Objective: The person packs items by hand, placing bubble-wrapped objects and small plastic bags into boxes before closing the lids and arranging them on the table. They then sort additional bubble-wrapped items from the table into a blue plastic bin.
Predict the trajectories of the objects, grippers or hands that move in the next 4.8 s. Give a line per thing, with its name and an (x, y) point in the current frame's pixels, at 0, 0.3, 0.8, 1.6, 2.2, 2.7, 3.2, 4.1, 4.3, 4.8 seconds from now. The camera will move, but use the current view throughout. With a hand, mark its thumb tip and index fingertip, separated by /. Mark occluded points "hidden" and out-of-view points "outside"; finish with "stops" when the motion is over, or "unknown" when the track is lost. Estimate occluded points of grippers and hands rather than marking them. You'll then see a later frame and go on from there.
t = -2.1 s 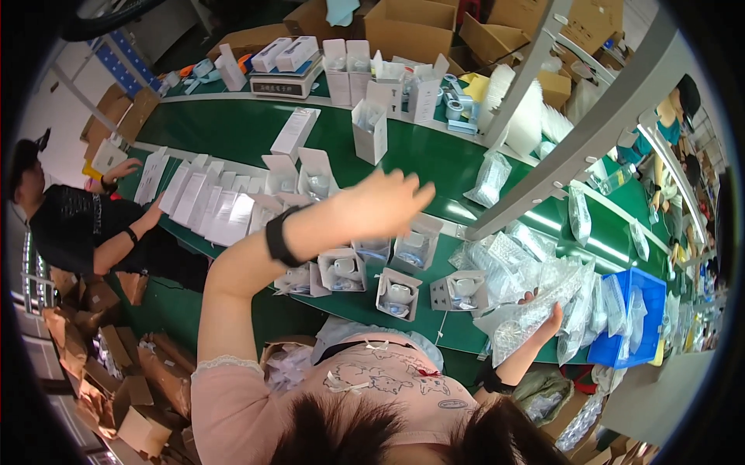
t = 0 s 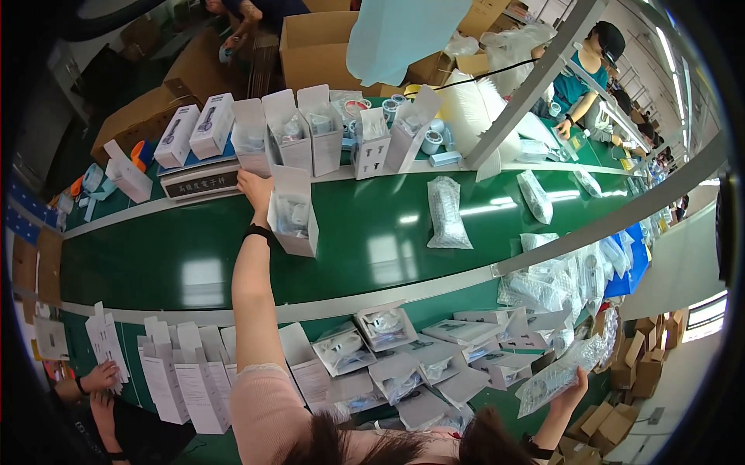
bubble-wrapped item: (561, 374) (556, 370) (554, 375) (610, 304) (559, 288) hidden hidden hidden hidden hidden
bubble-wrapped item: (446, 213) (446, 213) (446, 213) (446, 213) (339, 217) (317, 217) (372, 220) (519, 346) (518, 333) (501, 254)
bubble-wrapped item: (534, 196) (534, 196) (534, 196) (534, 196) (534, 196) (440, 204) (448, 212) hidden hidden hidden
white product box: (253, 142) (255, 143) (267, 151) stops
left hand: (273, 175)/(242, 167) (273, 170)/(245, 167) (230, 178)/(228, 173) (512, 368)/(521, 308) (370, 236)/(345, 210) (353, 245)/(320, 231) (468, 230)/(439, 226) (589, 393)/(580, 371) (594, 392)/(586, 367) (634, 358)/(625, 331)
right hand: (580, 369)/(575, 356) (576, 363)/(571, 351) (579, 364)/(574, 349) (624, 290)/(610, 282) (545, 271)/(543, 253) (462, 216)/(467, 195) (515, 219)/(506, 208) (558, 291)/(563, 268) (571, 295)/(579, 268) (638, 308)/(613, 270)

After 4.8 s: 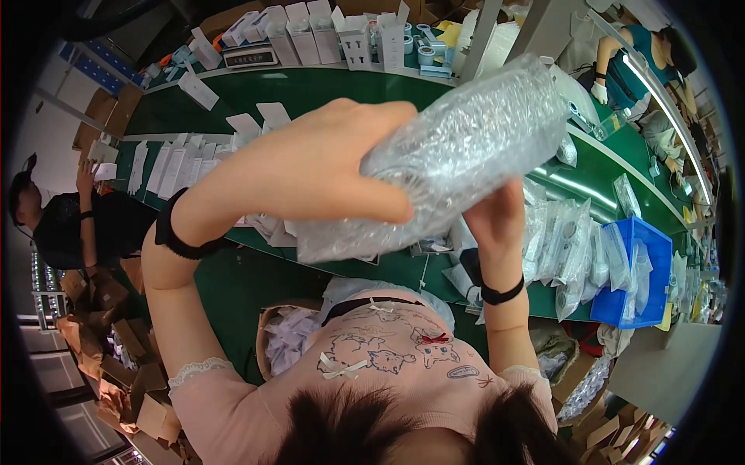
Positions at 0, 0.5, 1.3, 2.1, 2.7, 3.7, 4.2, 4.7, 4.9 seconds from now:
bubble-wrapped item: (448, 157) (558, 185) (537, 226) (528, 222) (527, 222) (524, 234) (510, 225) (511, 240) (485, 257)
open white box with item: (377, 181) (377, 181) (377, 181) (377, 181) (365, 156) (370, 138) stops
open white box with item: (334, 178) (334, 178) (334, 178) (333, 182) (327, 158) (329, 141) stops
open white box with item: (435, 227) (435, 227) (435, 227) (435, 227) (435, 227) (395, 202) (364, 183) stops
left hand: (402, 211)/(404, 154) (257, 147)/(265, 55) (298, 178)/(297, 146) (339, 171)/(352, 164) (334, 132)/(334, 130) (386, 179)/(390, 180) (329, 197)/(320, 171) (190, 180)/(164, 168) (189, 191)/(165, 179)
right hand: (508, 187)/(480, 124) (595, 177)/(569, 132) (581, 210)/(549, 161) (566, 214)/(537, 169) (563, 210)/(538, 175) (557, 222)/(534, 191) (548, 210)/(524, 182) (551, 233)/(536, 211) (524, 247)/(512, 222)

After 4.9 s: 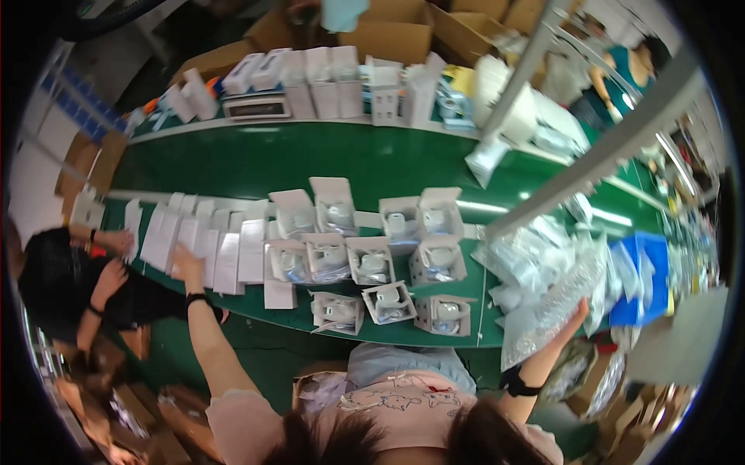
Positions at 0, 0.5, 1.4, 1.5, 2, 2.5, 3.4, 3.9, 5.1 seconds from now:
bubble-wrapped item: (553, 312) (506, 338) (576, 251) (573, 253) (542, 294) (507, 323) (505, 334) (498, 310) (486, 300)
white product box: (186, 242) (469, 278) (539, 295) (536, 288) (537, 292) (505, 319) (502, 334) (494, 311) (479, 300)
bubble-wrapped item: (487, 159) (487, 159) (487, 159) (487, 159) (487, 159) (436, 146) (464, 238) (477, 251) (477, 251)
bubble-wrapped item: hidden hidden hidden hidden (527, 182) (527, 182) (527, 182) (492, 175) (503, 303)
left hand: (203, 259)/(173, 245) (413, 347)/(368, 292) (532, 321)/(534, 275) (529, 316)/(524, 276) (530, 326)/(521, 300) (502, 351)/(494, 322) (492, 353)/(488, 334) (490, 328)/(481, 315) (468, 303)/(467, 297)
right hand: (583, 299)/(568, 278) (529, 339)/(502, 297) (600, 250)/(601, 236) (591, 252)/(601, 240) (567, 283)/(566, 270) (455, 153)/(454, 133) (454, 231)/(459, 220) (512, 193)/(514, 181) (491, 315)/(513, 282)

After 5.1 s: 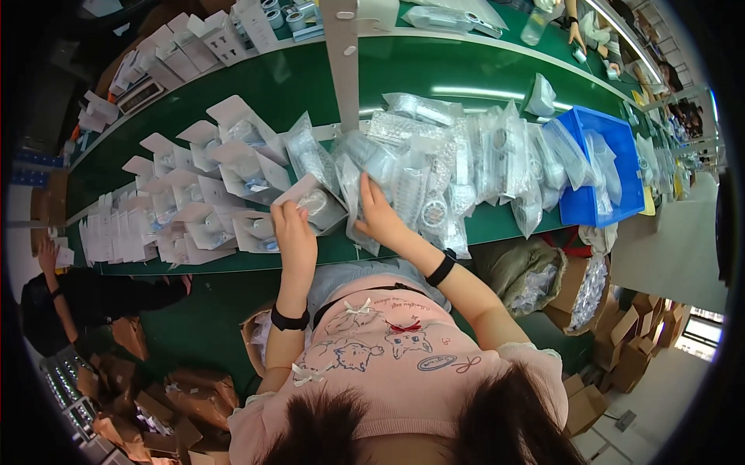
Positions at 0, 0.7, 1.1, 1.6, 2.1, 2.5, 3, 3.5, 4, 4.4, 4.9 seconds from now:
bubble-wrapped item: (314, 205) (315, 206) (315, 206) hidden hidden hidden (333, 118) (278, 62) (281, 75) (278, 103) (288, 104)
white product box: (311, 206) (316, 210) (309, 210) (295, 217) (294, 209) (295, 218) (318, 116) (270, 61) (277, 82) (275, 110) (288, 105)
bubble-wrapped item: (309, 151) (309, 151) (309, 151) (309, 151) (309, 151) (309, 151) (309, 151) (294, 159) (313, 170) (315, 185) (301, 210)
left hand: (303, 212)/(296, 206) (300, 214)/(294, 207) (298, 213)/(295, 207) (298, 201)/(295, 200) (301, 200)/(301, 199) (307, 217)/(303, 219) (211, 199)/(196, 179) (335, 184)/(321, 163) (335, 204)/(329, 187) (341, 224)/(333, 208) (215, 297)/(212, 280)
right hand: (358, 220)/(368, 177) (424, 247)/(419, 241) (432, 249)/(424, 244) (340, 214)/(322, 213) (338, 242)/(329, 229) (348, 228)/(343, 163) (327, 163)/(351, 109) (277, 91)/(306, 54) (288, 106)/(302, 74) (306, 134)/(298, 98) (356, 138)/(345, 115)

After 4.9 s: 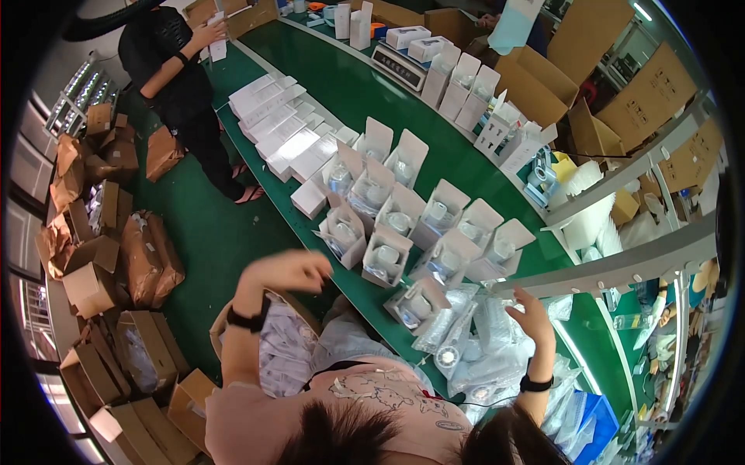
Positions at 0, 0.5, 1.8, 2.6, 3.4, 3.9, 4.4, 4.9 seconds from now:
open white box with item: (417, 305) (417, 305) (417, 305) (417, 305) (419, 307) (418, 303) (406, 294) (395, 306)
open white box with item: (385, 258) (385, 258) (385, 258) (385, 258) (385, 258) (385, 258) (366, 271) (369, 275)
white product box: (311, 195) (315, 192) (508, 340) (485, 336) (469, 316) stops
left hand: (316, 289)/(327, 275) (318, 207)/(312, 173) (357, 290)/(363, 273) (337, 270)/(338, 250) (338, 262)/(329, 239) (365, 283)/(367, 274) (338, 280)/(332, 269) (326, 260)/(323, 241)
right hand: (506, 310)/(513, 288) (476, 326)/(493, 305) (525, 367)/(522, 336) (491, 350)/(511, 350) (404, 335)/(431, 316) (396, 325)/(421, 314) (382, 313)/(421, 298) (375, 324)/(407, 302)

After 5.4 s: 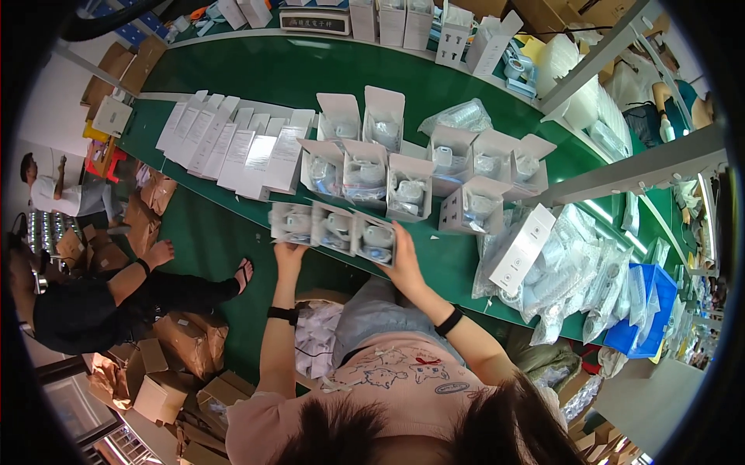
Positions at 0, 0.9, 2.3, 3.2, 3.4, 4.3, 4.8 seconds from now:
open white box with item: (375, 238) (363, 223) stops
open white box with item: (334, 228) (319, 212) stops
open white box with item: (292, 223) (279, 207) (279, 207) (279, 207) (279, 207) (279, 207) hidden
bubble-wrapped item: (456, 119) (456, 119) (456, 119) (376, 46) (438, 22) (413, 292) (426, 259)
open white box with item: (339, 119) (339, 119) (315, 116) (322, 109) stops
left hand: (308, 241)/(297, 224) (357, 104)/(369, 65) (309, 116)/(319, 107) (330, 121)/(343, 99) (330, 115)/(343, 89) (432, 158)/(455, 133) (445, 143)/(458, 121)
right hand: (378, 261)/(397, 224) (493, 162)/(491, 132) (374, 111)/(371, 104) (384, 64)/(396, 54) (470, 44)/(479, 20) (429, 311)/(436, 286) (464, 246)/(468, 223)

